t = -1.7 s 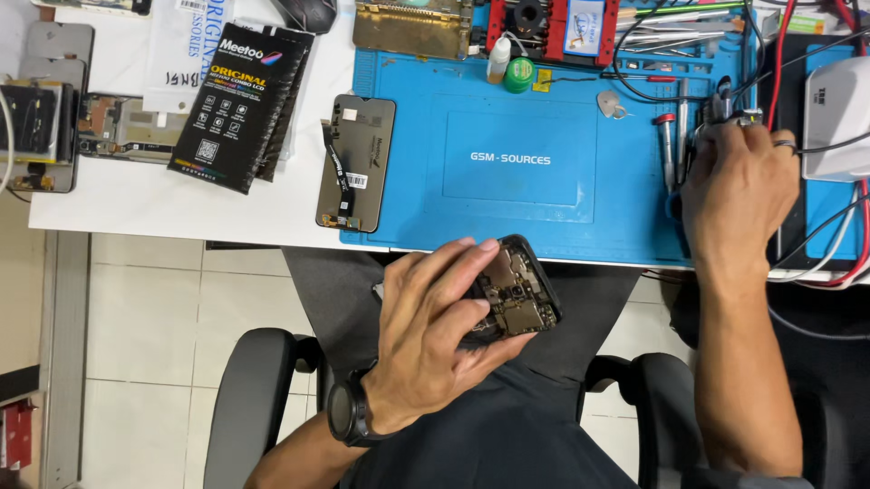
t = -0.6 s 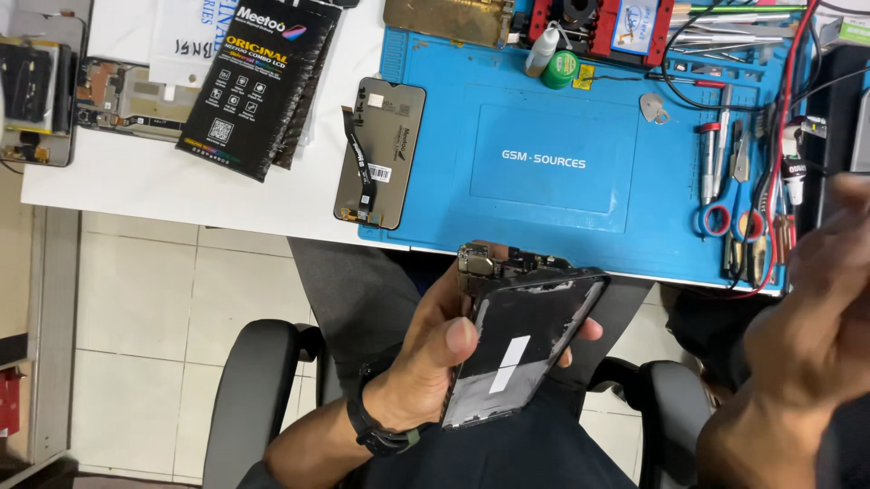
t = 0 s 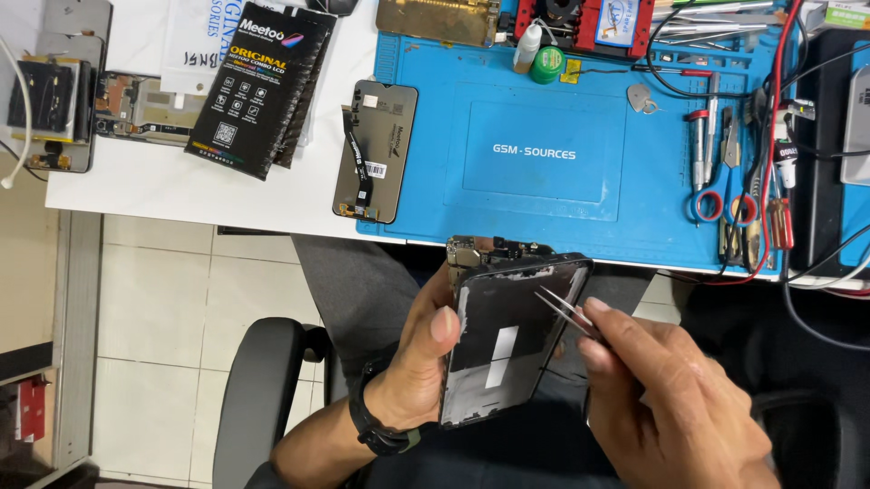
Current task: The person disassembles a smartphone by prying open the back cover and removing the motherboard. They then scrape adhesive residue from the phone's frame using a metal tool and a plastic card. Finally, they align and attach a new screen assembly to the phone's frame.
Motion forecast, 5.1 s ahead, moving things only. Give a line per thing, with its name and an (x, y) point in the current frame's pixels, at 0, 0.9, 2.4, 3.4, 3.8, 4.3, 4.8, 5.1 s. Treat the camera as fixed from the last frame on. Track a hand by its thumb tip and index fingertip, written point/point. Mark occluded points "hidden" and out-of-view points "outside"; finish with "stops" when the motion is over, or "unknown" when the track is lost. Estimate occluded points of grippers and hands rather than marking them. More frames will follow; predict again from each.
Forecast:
black smartphone frame: (510, 342) (528, 327) (467, 209) (468, 224) (469, 222) (470, 214) stops
curved metal tweezers: (571, 314) (627, 339) (571, 256) stops
phone motherboard: (489, 251) (500, 287) (526, 191) hidden hidden hidden (536, 202) (536, 203)
left hand: (446, 326)/(497, 257) (550, 413)/(498, 290) (534, 227)/(529, 211) (544, 250)/(534, 228) (542, 247)/(534, 223) (539, 242)/(532, 218) stops
right hand: (604, 334)/(609, 300) (628, 350)/(633, 328) (579, 274)/(585, 256) (578, 272)/(581, 261) (577, 276)/(581, 261) (571, 269)/(583, 259) stops

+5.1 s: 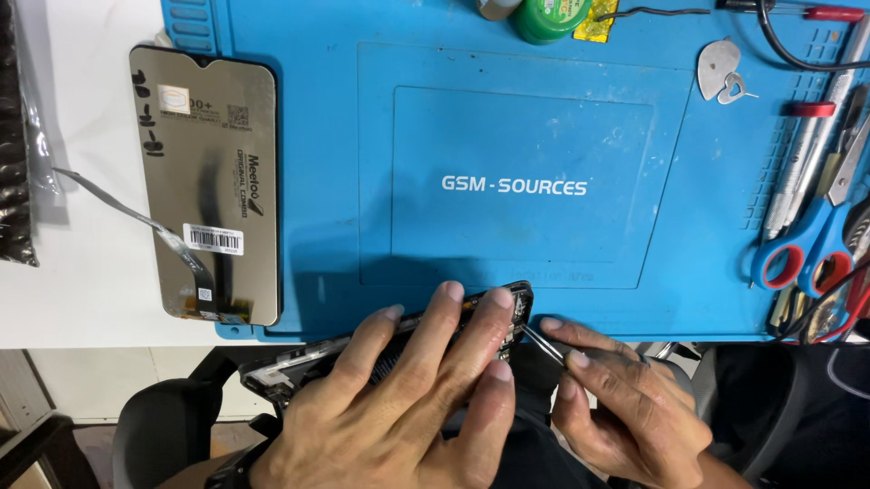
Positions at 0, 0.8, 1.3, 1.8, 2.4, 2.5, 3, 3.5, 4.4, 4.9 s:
black smartphone frame: (394, 360) (393, 359) (394, 359) outside outside outside outside outside outside outside
curved metal tweezers: (552, 350) (546, 343) (545, 342) outside outside outside outside outside outside outside
phone motherboard: (511, 333) (508, 335) (509, 336) outside hidden hidden hidden hidden hidden hidden
right hand: (565, 379)/(579, 365) (552, 372)/(574, 360) (556, 371)/(575, 361) outside outside outside outside outside outside outside

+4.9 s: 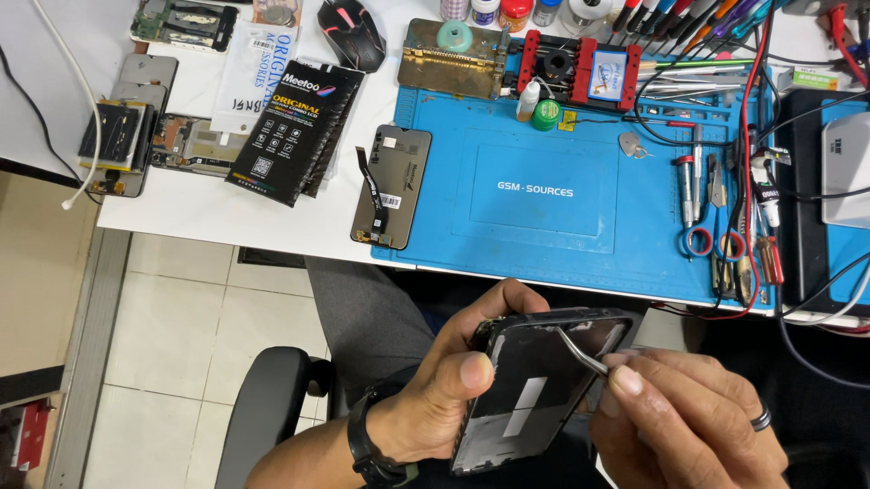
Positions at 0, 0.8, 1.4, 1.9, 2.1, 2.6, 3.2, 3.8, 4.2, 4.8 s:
black smartphone frame: (531, 393) (528, 408) (531, 407) (536, 410) (535, 409) (535, 401) (538, 404) (538, 405) (535, 401) (540, 407)
curved metal tweezers: (595, 363) (602, 366) (601, 357) (609, 364) (624, 387) (628, 467) (620, 462) (637, 463) (641, 413) (575, 402)
left hand: (482, 376)/(539, 331) (487, 355)/(566, 342) (488, 359)/(543, 358) (502, 361)/(575, 352) (498, 356)/(556, 361) (500, 371)/(538, 344) (503, 378)/(543, 345) (503, 373)/(540, 348) (493, 364)/(542, 347) (499, 374)/(545, 352)
right hand: (610, 380)/(623, 379) (632, 394)/(619, 377) (629, 383)/(616, 372) (643, 388)/(635, 372) (660, 407)/(658, 388) (583, 381)/(595, 361) (593, 364)/(594, 359) (601, 374)/(605, 363) (655, 389)/(655, 363) (572, 395)/(574, 365)

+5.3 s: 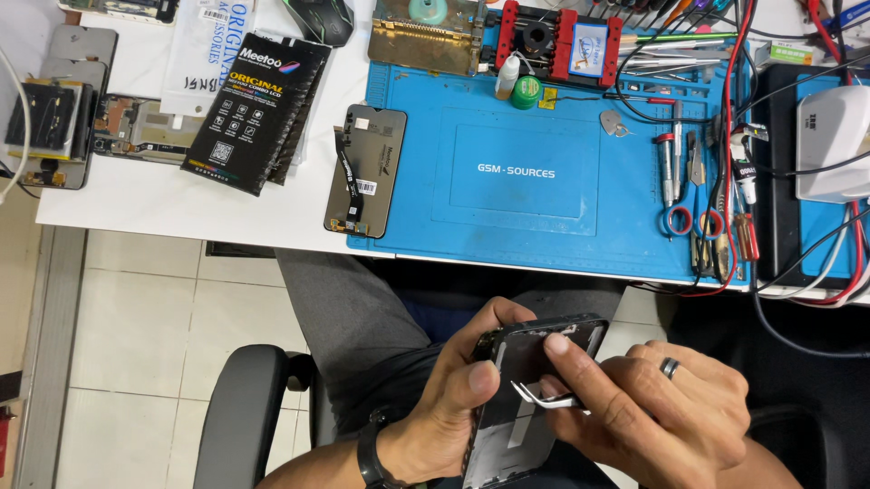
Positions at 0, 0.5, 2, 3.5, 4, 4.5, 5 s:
black smartphone frame: (527, 402) (529, 402) (479, 261) (463, 225) (461, 220) (463, 220) (468, 209)
curved metal tweezers: (560, 402) (559, 404) (645, 183) stops
phone motherboard: hidden hidden (510, 257) (501, 206) (499, 193) (501, 197) (513, 189)
left hand: (490, 377)/(531, 339) (490, 386)/(531, 347) (531, 308)/(494, 250) (521, 233)/(487, 203) (511, 222)/(486, 199) (520, 228)/(486, 195) (520, 227)/(506, 175)
right hand: (553, 409)/(558, 350) (549, 388)/(555, 353) (528, 307)/(544, 289) (537, 251)/(553, 223) (510, 254)/(533, 198) (547, 236)/(564, 208) (539, 224)/(560, 192)

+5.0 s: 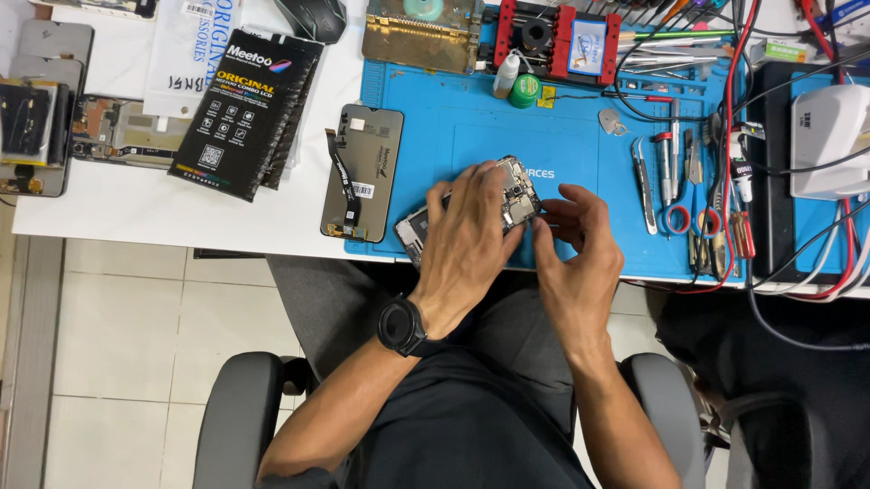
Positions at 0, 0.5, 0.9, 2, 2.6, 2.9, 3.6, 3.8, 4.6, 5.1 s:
black smartphone frame: (468, 213) (469, 205) (462, 212) (475, 211) (490, 212) (489, 200) (471, 251) (449, 261) (467, 281) (464, 278)
phone motherboard: (515, 194) (522, 189) (533, 180) (439, 126) stops
replacement screen with flex cable: (362, 174) (362, 174) (362, 174) (371, 185) (797, 303) (743, 265) (676, 212) (562, 211) (548, 210) (548, 210)
white adhesive strip: hidden hidden hidden hidden hidden hidden (467, 242) (446, 248) (467, 268) (464, 266)
left hand: (521, 230)/(507, 180) (521, 234)/(497, 190) (511, 233)/(508, 235) (347, 251)/(292, 192) (498, 263)/(485, 201) (480, 247)/(488, 198) (404, 265)/(504, 233) (380, 278)/(485, 236) (412, 309)/(502, 286) (410, 306)/(489, 274)
right hand: (541, 229)/(562, 197) (548, 212)/(573, 192) (549, 221)/(581, 212) (431, 284)/(422, 225) (849, 355)/(793, 260) (773, 293)/(721, 232) (731, 206)/(658, 176) (573, 193)/(559, 196) (469, 362)/(473, 338) (477, 345)/(475, 328)

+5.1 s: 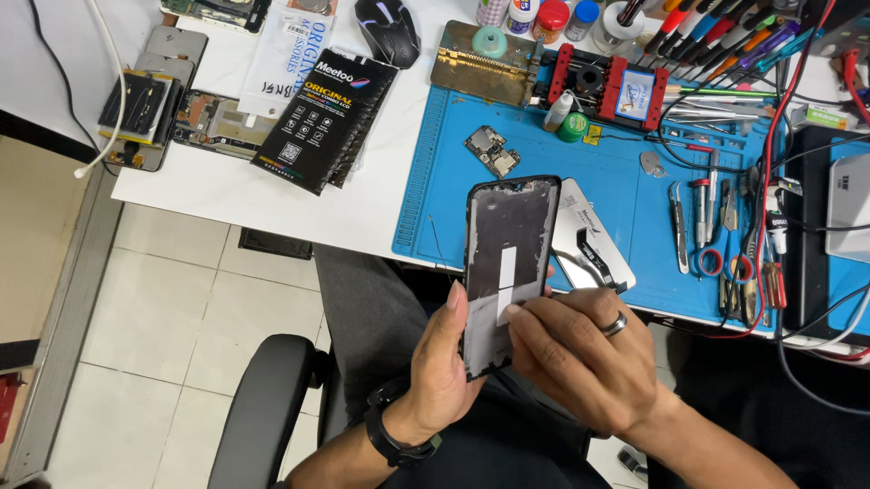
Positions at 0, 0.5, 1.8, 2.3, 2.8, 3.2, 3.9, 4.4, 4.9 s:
black smartphone frame: (508, 276) (514, 290) (521, 274) (546, 282) (517, 305) (233, 308) (110, 304) (381, 297) (486, 329)
white adhesive strip: (507, 268) (514, 281) hidden hidden (538, 297) (416, 341) hidden hidden hidden
left hand: (455, 296)/(528, 279) (464, 315)/(525, 329) (499, 351)/(518, 269) (505, 358)/(542, 275) (472, 342)/(523, 278) (198, 352)/(273, 276) (81, 346)/(166, 275) (334, 304)/(388, 287) (445, 307)/(510, 326)
right hand: (514, 334)/(516, 319) (519, 311)/(521, 300) (522, 316)/(529, 314) (538, 316)/(552, 321) (554, 307)/(568, 306) (433, 352)/(436, 347) (332, 179)/(347, 170) (391, 428)/(390, 326) (529, 403)/(531, 334)

